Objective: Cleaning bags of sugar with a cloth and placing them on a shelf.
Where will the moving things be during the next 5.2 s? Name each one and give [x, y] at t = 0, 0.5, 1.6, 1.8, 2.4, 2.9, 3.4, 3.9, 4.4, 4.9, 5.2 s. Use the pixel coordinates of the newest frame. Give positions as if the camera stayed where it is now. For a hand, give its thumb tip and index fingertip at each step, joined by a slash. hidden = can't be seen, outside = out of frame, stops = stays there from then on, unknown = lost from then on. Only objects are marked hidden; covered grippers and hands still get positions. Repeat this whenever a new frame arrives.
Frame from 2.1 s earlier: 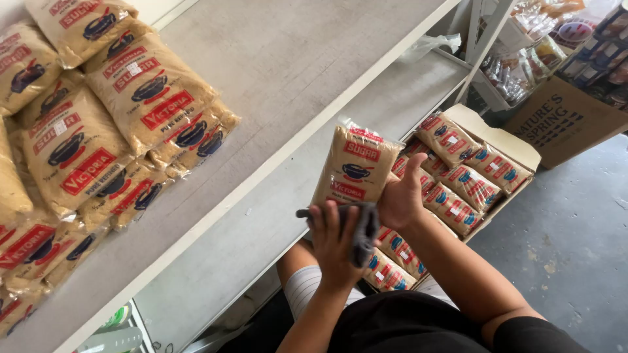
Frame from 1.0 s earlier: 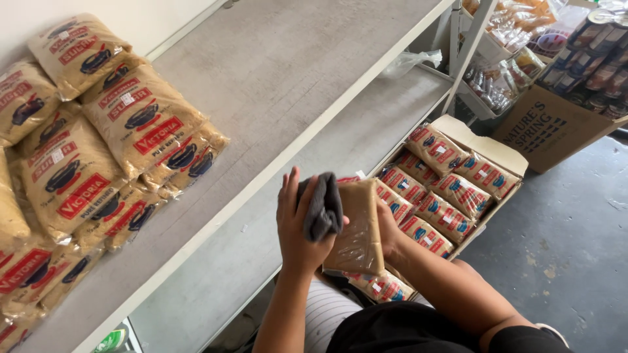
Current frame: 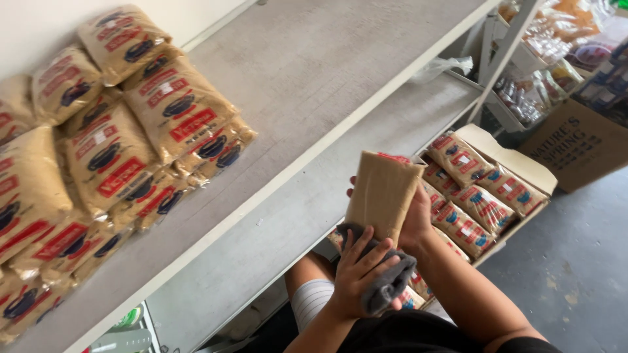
dark gray cloth: [383, 277] [301, 272] [69, 216] [73, 199] [184, 206] [412, 164] [402, 185] [397, 192] [396, 190] [373, 172] [368, 189]
large Victoria sugar bag: [383, 198] [324, 167] [11, 142] [15, 136] [58, 188] stops
Victoria sugar bag with price sticker: [459, 159] [459, 159] [459, 159] [459, 159] [459, 159] [459, 159] [459, 159] [464, 155] [462, 161] [443, 203] [410, 218]
left hand: [399, 303]/[395, 257] [306, 234]/[274, 229] [60, 198]/outside [55, 195]/[1, 194] [166, 188]/[117, 177] [411, 154]/[421, 132] [396, 189]/[406, 169] [393, 188]/[403, 179] [390, 186]/[401, 175] [383, 177]/[383, 163] [379, 192]/[363, 168]
right hand: [413, 169]/[367, 165] [350, 214]/[335, 130] [97, 172]/[19, 106] [94, 170]/[21, 105] [216, 141]/[176, 82] [430, 154]/[431, 145] [457, 187]/[469, 180] [460, 172]/[485, 151] [450, 180]/[461, 173] [461, 207]/[432, 203] [455, 205]/[397, 205]

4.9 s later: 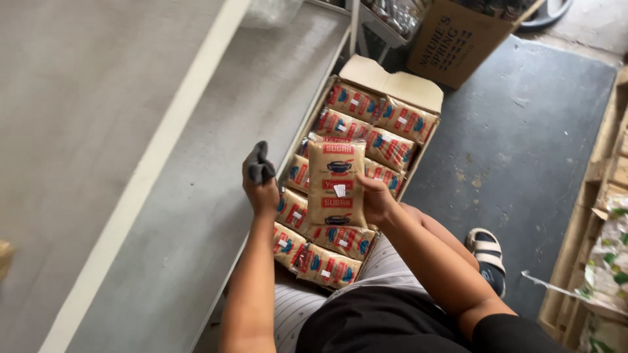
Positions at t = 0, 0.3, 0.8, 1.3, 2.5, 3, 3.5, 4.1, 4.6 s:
dark gray cloth: [259, 164] [243, 215] [247, 272] [277, 305] outside [221, 298] [229, 300] [267, 318] outside
Victoria sugar bag with price sticker: [337, 183] [302, 229] [283, 282] [238, 269] [231, 310] [275, 314] [281, 310] [251, 248] [174, 305]
left hand: [273, 164]/[266, 150] [258, 212]/[225, 194] [293, 273]/[254, 236] [313, 316]/[298, 281] [293, 348]/[261, 344] [273, 305]/[230, 263] [277, 307]/[245, 267] [303, 329]/[291, 297] outside
right hand: [358, 172]/[332, 174] [347, 185]/[293, 199] [321, 221]/[261, 243] [330, 214]/[245, 217] [278, 232]/[224, 232] [266, 230]/[225, 242] [265, 229]/[230, 237] [282, 203]/[222, 220] [236, 268]/[196, 211]

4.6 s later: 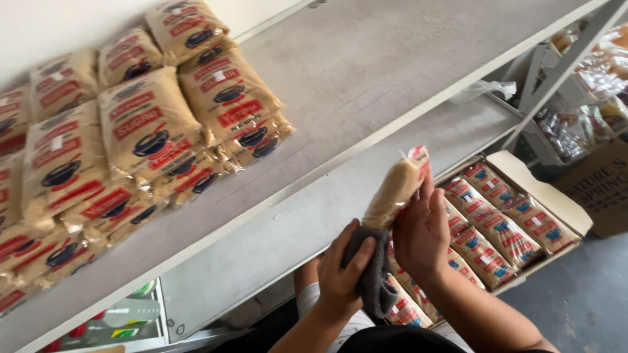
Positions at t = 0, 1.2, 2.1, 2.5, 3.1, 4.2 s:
dark gray cloth: [373, 270] [222, 163] [244, 157] [246, 152] [251, 142] [245, 327]
Victoria sugar bag with price sticker: [396, 191] [216, 73] [216, 80] [210, 75] [212, 54] [212, 54]
left hand: [379, 259]/[374, 236] [208, 154]/[186, 131] [217, 169]/[213, 128] [223, 168]/[216, 124] [235, 153]/[229, 114] [235, 288]/[225, 278]
right hand: [446, 190]/[418, 157] [177, 69]/[178, 33] [171, 63]/[177, 30] [156, 60]/[188, 64] [267, 44]/[271, 46] [372, 189]/[381, 167]

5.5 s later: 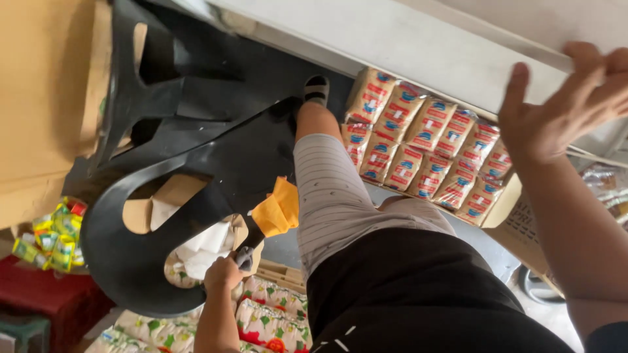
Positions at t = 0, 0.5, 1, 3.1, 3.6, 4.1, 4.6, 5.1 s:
dark gray cloth: [241, 259] [205, 279] [203, 263] [336, 324] hidden hidden hidden [306, 254]
black plastic chair: [201, 196] [186, 194] [199, 180] [286, 266] [281, 274] [276, 282] [286, 279] [302, 233]
left hand: [249, 272]/[235, 262] [229, 267]/[220, 264] [226, 244]/[221, 246] [341, 336]/[333, 328] unknown

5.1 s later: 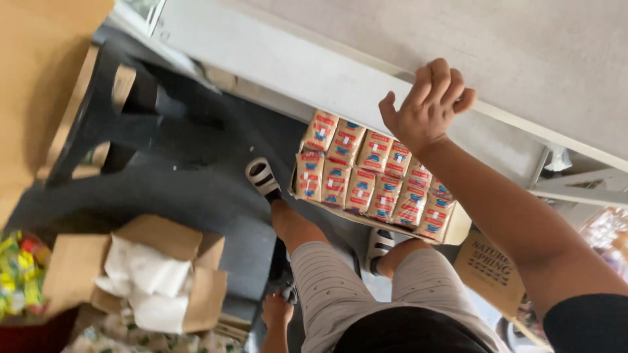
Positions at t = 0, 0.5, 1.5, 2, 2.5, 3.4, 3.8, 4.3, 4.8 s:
dark gray cloth: [285, 292] hidden hidden hidden hidden [265, 246] [332, 157] [354, 173] [393, 129]
small Victoria sugar bag: [335, 183] [335, 183] [335, 183] [335, 183] [335, 183] [335, 183] [335, 183] [387, 189] [410, 178]
black plastic chair: [281, 270] [369, 258] [344, 227] [351, 223] [359, 219] [365, 238] stops
left hand: [291, 296]/[283, 291] [267, 239]/[260, 236] unknown
right hand: [404, 98]/[426, 72] [452, 115]/[486, 98] outside unknown

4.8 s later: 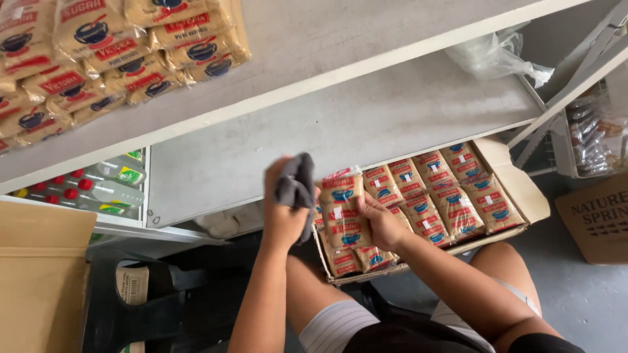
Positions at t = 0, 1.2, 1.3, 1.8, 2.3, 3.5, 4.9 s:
dark gray cloth: [296, 186] [334, 159] [372, 164] [327, 129] [271, 7] [228, 36] [327, 162]
small Victoria sugar bag: [343, 210] [355, 183] [371, 197] [354, 52] outside outside hidden
left hand: [320, 190]/[300, 163] [333, 187]/[336, 154] [380, 208]/[369, 145] [373, 123]/[344, 112] [293, 10]/[267, 14] [248, 28]/[224, 22] [339, 163]/[326, 152]
right hand: [360, 196]/[341, 191] [400, 147]/[348, 149] [408, 145]/[361, 131] [405, 2]/[386, 13] outside outside [377, 176]/[372, 171]

